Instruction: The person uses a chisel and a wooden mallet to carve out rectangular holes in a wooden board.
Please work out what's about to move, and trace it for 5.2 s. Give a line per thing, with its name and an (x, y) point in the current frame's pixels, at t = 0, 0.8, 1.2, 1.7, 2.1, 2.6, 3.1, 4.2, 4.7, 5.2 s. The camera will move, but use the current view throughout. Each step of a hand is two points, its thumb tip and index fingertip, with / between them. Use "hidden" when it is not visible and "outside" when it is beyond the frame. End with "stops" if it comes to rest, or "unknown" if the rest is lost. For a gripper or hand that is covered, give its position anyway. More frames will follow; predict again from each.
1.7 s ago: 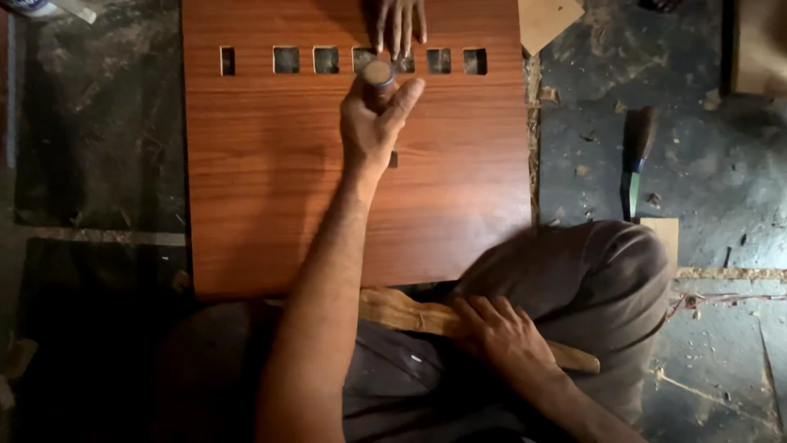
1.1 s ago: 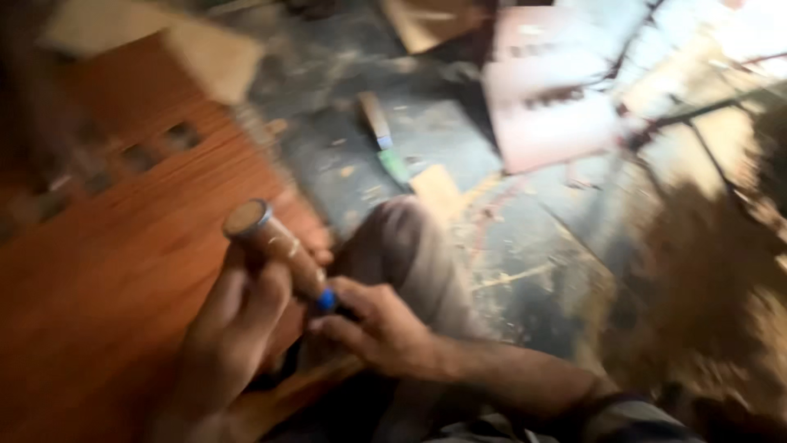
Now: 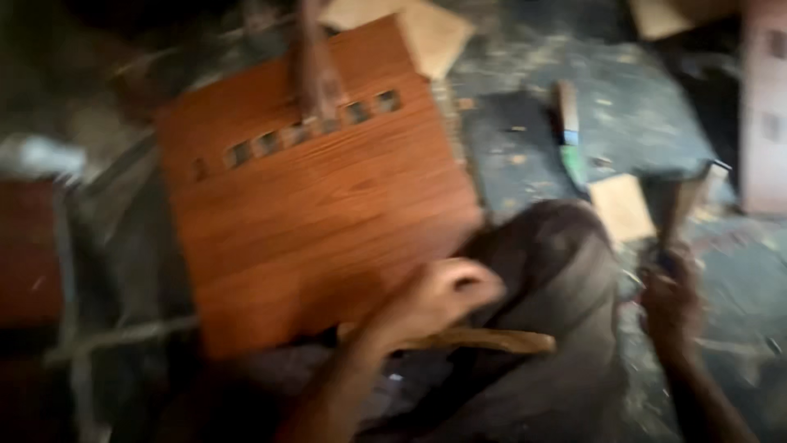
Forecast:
narrow chisel with light wooden handle and blue collar: (674, 231) (246, 173) (294, 175) (307, 166) (313, 164) (325, 169) (325, 185) (301, 177) (315, 176) (332, 184)
wooden mallet: (449, 338) (380, 354) (387, 342) (382, 332) (395, 323) (376, 207) (348, 228) (315, 215) (341, 220) (360, 192)
left hand: (496, 292)/(494, 280) (247, 140)/(254, 131) (310, 147)/(301, 152) (328, 150)/(321, 170) (341, 153)/(327, 169) (343, 155)/(330, 172) (344, 172)/(333, 185) (326, 162)/(318, 179) (340, 162)/(329, 178) (351, 170)/(339, 183)
right hand: (650, 276)/(652, 268) (444, 358)/(439, 317) (443, 362)/(436, 331) (436, 365)/(433, 335) (449, 360)/(455, 330) (478, 292)/(489, 227) (442, 205)/(448, 150) (443, 275)/(451, 242) (458, 275)/(464, 244) (454, 258)/(476, 243)

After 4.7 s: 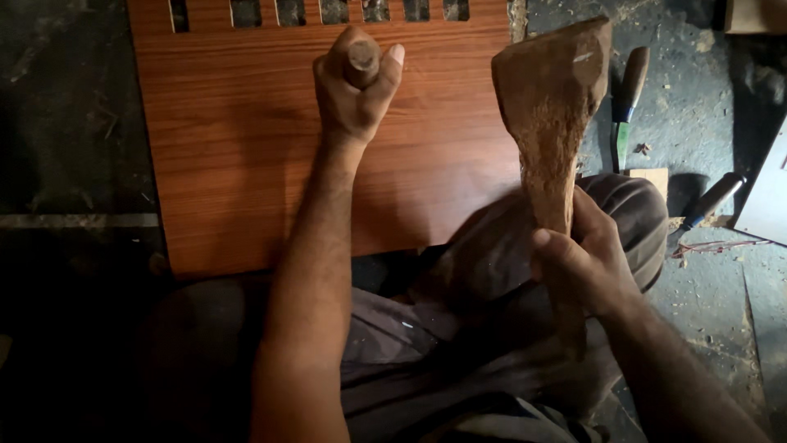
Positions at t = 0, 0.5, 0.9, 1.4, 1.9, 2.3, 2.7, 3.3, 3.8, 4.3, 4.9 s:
narrow chisel with light wooden handle and blue collar: (360, 66) (379, 83) (371, 74) (336, 87) (344, 90) (352, 92) (359, 82) (361, 78) (345, 85) (346, 81) (360, 78)
wooden mallet: (551, 178) (663, 159) (476, 138) (481, 259) (476, 258) (476, 256) (529, 152) (446, 103) (476, 205) (477, 209) (512, 130)
left hand: (399, 53)/(378, 74) (408, 68)/(390, 84) (404, 55)/(385, 50) (347, 42)/(340, 59) (348, 46)/(346, 71) (360, 46)/(355, 72) (382, 45)/(368, 71) (389, 50)/(375, 70) (355, 46)/(349, 68) (353, 33)/(349, 58) (379, 32)/(360, 62)
right hand: (538, 235)/(535, 194) (564, 223)/(580, 205) (471, 194)/(488, 179) (471, 247)/(461, 257) (464, 249)/(456, 256) (462, 248)/(457, 258) (536, 208)/(540, 144) (452, 167)/(486, 137) (474, 215)/(462, 222) (473, 214)/(464, 222) (512, 184)/(520, 136)

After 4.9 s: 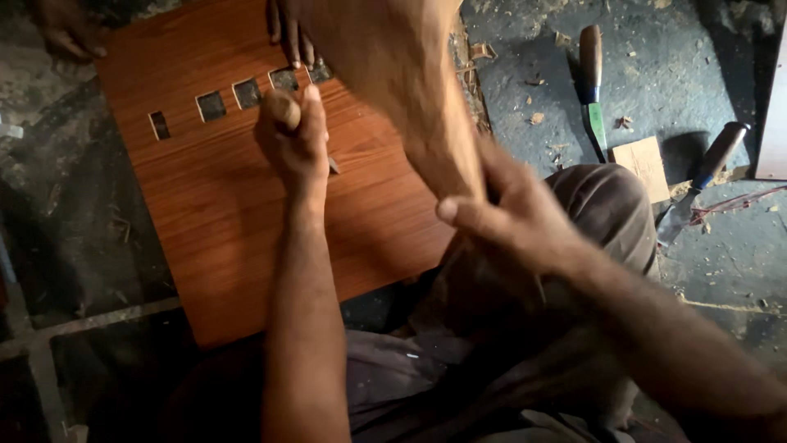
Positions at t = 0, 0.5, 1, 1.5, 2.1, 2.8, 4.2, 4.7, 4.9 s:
narrow chisel with light wooden handle and blue collar: (305, 133) (293, 111) (279, 84) (292, 101) (298, 105) (291, 99) (309, 77) (298, 79) (308, 100)
wooden mallet: (440, 154) (371, 110) (471, 263) (477, 260) (470, 263) (644, 174) (469, 118) (534, 67) (349, 93)
left hand: (311, 89)/(301, 119) (328, 76)/(312, 70) (299, 55)/(286, 55) (292, 45)/(301, 68) (303, 54)/(303, 79) (296, 48)/(300, 73) (319, 49)/(321, 66) (316, 53)/(304, 54) (320, 63)/(314, 64)
right hand: (448, 206)/(455, 154) (386, 166)/(411, 135) (466, 268)/(456, 267) (475, 261)/(466, 267) (478, 278)/(465, 274) (589, 183)/(599, 132) (477, 180)/(500, 71) (425, 145)/(436, 29) (406, 165)/(403, 61)

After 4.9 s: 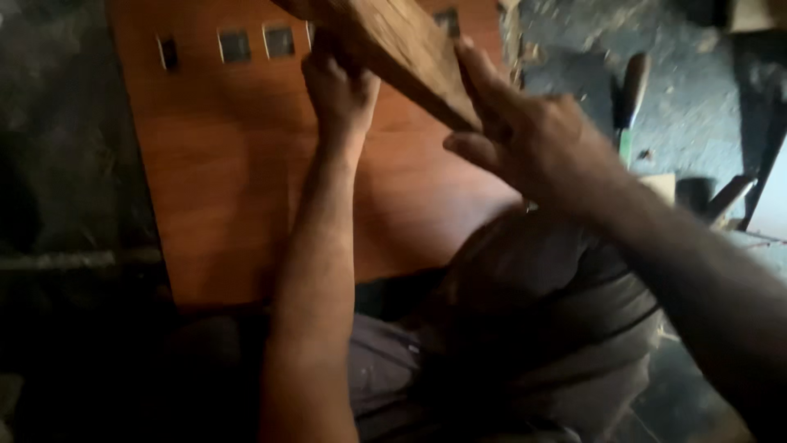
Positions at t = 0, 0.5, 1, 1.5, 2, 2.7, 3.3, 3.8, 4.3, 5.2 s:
narrow chisel with light wooden handle and blue collar: (348, 64) (288, 80) (270, 120) (282, 136) (276, 127) (279, 115) (296, 120) (290, 120) (293, 126) (303, 125)
wooden mallet: (412, 62) (480, 212) (474, 213) (473, 213) (473, 213) (474, 213) (683, 76) (368, 87) (420, 87) (497, 157)
left hand: (370, 28)/(362, 27) (292, 27)/(278, 26) (212, 62)/(238, 103) (242, 86)/(255, 113) (236, 77)/(255, 108) (242, 65)/(258, 96) (280, 68)/(290, 91) (284, 72)/(286, 91) (284, 82)/(290, 104) (294, 70)/(299, 99)
right hand: (454, 147)/(475, 40) (491, 242)/(481, 214) (486, 244)/(471, 217) (485, 244)/(471, 213) (485, 242)/(470, 212) (484, 243)/(469, 213) (519, 157)/(524, 37) (431, 185)/(438, 73) (455, 198)/(495, 27) (514, 246)/(532, 181)

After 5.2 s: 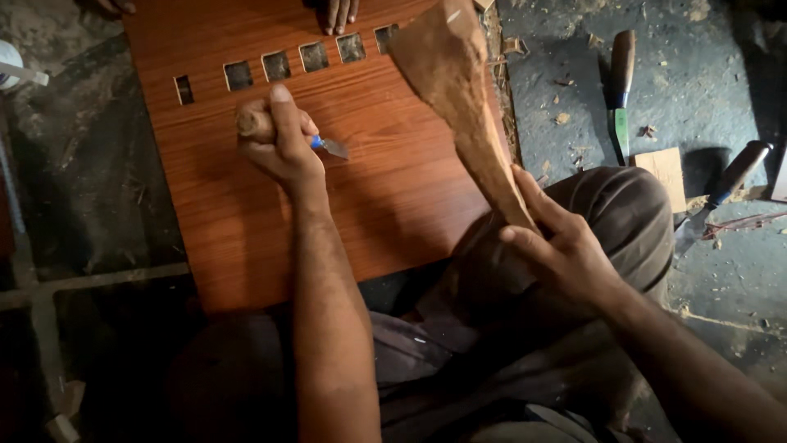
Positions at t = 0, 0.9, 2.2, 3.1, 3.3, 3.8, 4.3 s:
narrow chisel with light wooden handle and blue collar: (293, 138) (339, 132) (316, 108) (282, 136) (281, 135) (303, 127) (313, 134)
wooden mallet: (482, 150) (394, 128) (474, 147) (447, 146) (443, 147) (434, 134) (358, 120)
left hand: (279, 90)/(288, 115) (368, 99)/(354, 108) (339, 79)/(329, 96) (259, 88)/(270, 115) (261, 91)/(270, 114) (308, 86)/(309, 110) (324, 91)/(316, 101)
right hand: (505, 235)/(521, 170) (449, 209)/(476, 144) (463, 230)/(517, 122) (483, 243)/(506, 168) (478, 244)/(502, 169) (476, 238)/(504, 139) (424, 194)/(429, 116)

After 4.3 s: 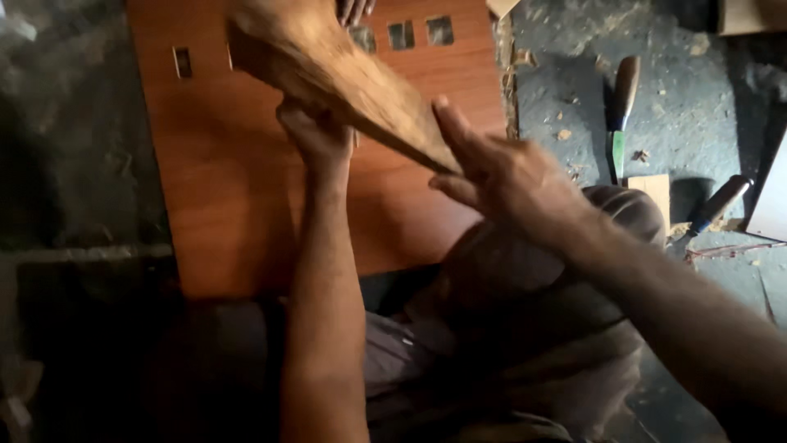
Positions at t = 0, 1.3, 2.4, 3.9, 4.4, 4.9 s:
narrow chisel with light wooden handle and blue collar: (322, 121) hidden (326, 93) (346, 83) (349, 119) (297, 117)
wooden mallet: (375, 108) (364, 145) (477, 146) (466, 115) (416, 125) (492, 132)
left hand: (338, 78)/(328, 87) (337, 99)/(326, 112) (353, 64)/(339, 94) (369, 62)/(357, 94) (382, 105)/(356, 93) (299, 69)/(309, 93)
right hand: (434, 188)/(445, 111) (432, 224)/(439, 141) (500, 250)/(527, 172) (501, 222)/(539, 118) (469, 198)/(480, 118) (503, 237)/(540, 161)

